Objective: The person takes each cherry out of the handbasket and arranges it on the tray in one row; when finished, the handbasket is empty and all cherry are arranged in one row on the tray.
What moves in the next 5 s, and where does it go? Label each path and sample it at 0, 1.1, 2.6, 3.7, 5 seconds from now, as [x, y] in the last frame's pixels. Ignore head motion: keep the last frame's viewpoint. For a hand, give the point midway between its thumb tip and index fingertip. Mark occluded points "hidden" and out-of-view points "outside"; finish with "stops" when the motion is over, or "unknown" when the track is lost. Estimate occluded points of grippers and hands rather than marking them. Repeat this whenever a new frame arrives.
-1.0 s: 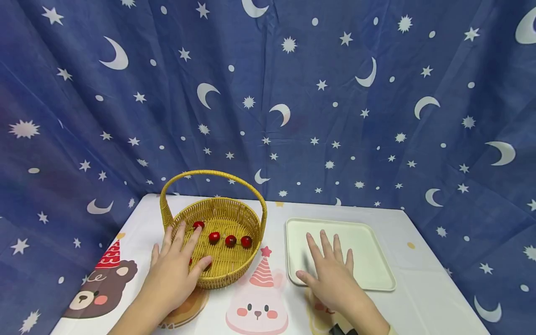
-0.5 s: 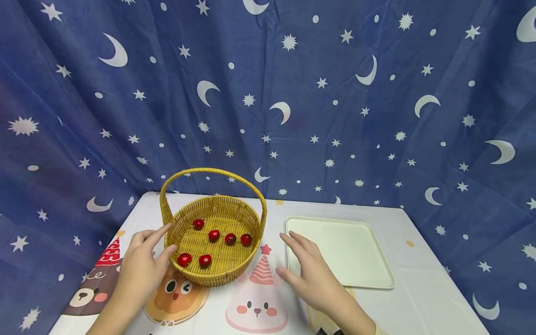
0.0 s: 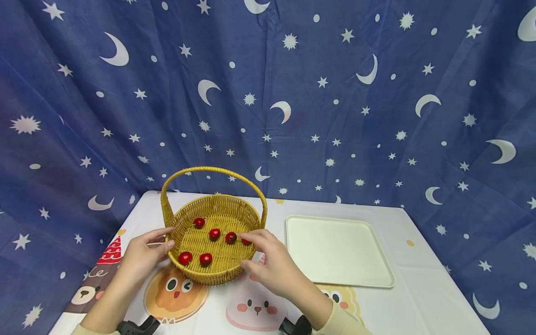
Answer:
red cherry: [206, 260] [205, 259] [247, 248] [294, 238] hidden
right hand: [238, 248] [200, 262] [244, 252] [291, 240] [252, 249]

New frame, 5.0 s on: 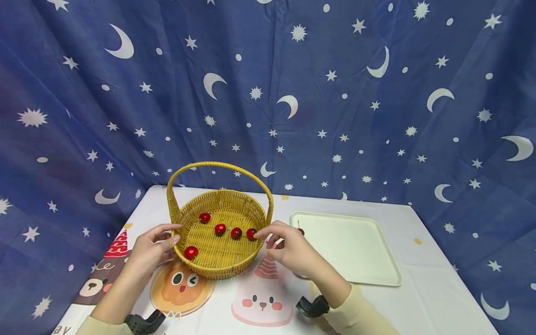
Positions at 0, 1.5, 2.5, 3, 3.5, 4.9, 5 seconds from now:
red cherry: [191, 252] [199, 260] [240, 244] [287, 242] [314, 236] stops
right hand: [258, 246] [197, 262] [236, 247] [283, 244] [309, 236] [311, 232] [313, 229]

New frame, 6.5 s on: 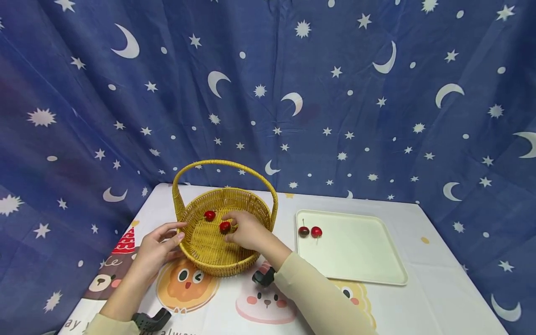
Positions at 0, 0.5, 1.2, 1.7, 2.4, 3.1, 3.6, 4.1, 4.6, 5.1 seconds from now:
red cherry: [224, 227] [225, 235] [222, 235] [280, 246] [332, 238] stops
right hand: [222, 230] [221, 240] [218, 238] [276, 248] [329, 239] [327, 236] [330, 233] [303, 231] [240, 233] [225, 227]

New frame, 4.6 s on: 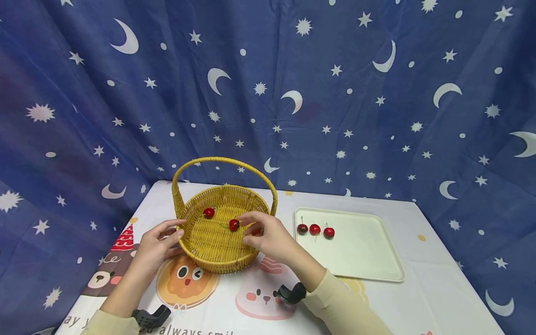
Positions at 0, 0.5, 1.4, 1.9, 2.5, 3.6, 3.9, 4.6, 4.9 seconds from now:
red cherry: [234, 224] [231, 224] [227, 225] [233, 229] [303, 236] [343, 236] stops
right hand: [239, 230] [225, 224] [222, 229] [230, 233] [299, 239] [339, 235] [339, 235] [321, 231] [285, 239]

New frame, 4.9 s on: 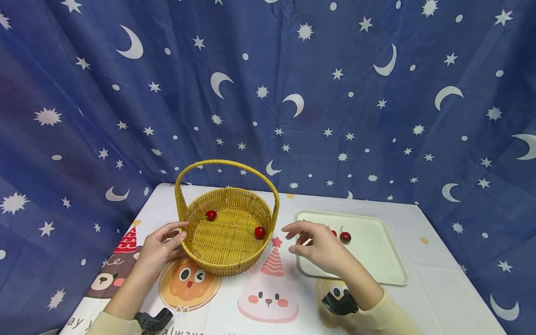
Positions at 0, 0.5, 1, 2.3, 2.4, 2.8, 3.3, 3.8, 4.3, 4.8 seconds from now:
red cherry: [211, 215] [211, 215] [211, 215] [204, 223] [201, 221] [206, 221] [242, 233] [298, 230] [350, 228] [358, 238]
right hand: [287, 241] [223, 220] [210, 213] [203, 226] [199, 225] [204, 225] [240, 236] [295, 233] [346, 232] [357, 239]

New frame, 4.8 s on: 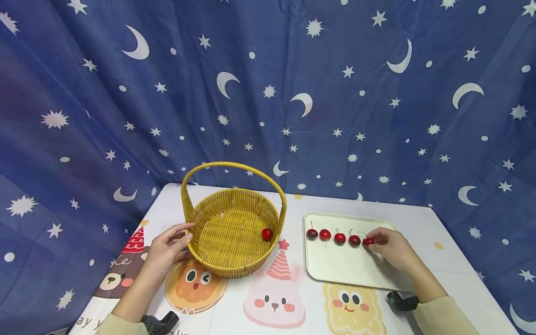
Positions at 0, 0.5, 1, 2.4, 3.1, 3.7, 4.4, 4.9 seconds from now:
red cherry: [266, 234] [266, 234] [266, 234] hidden hidden [243, 242] [300, 252] [351, 242]
right hand: [367, 243] [368, 243] [371, 236] [241, 238] [246, 245] [238, 246] [293, 256] [343, 245]

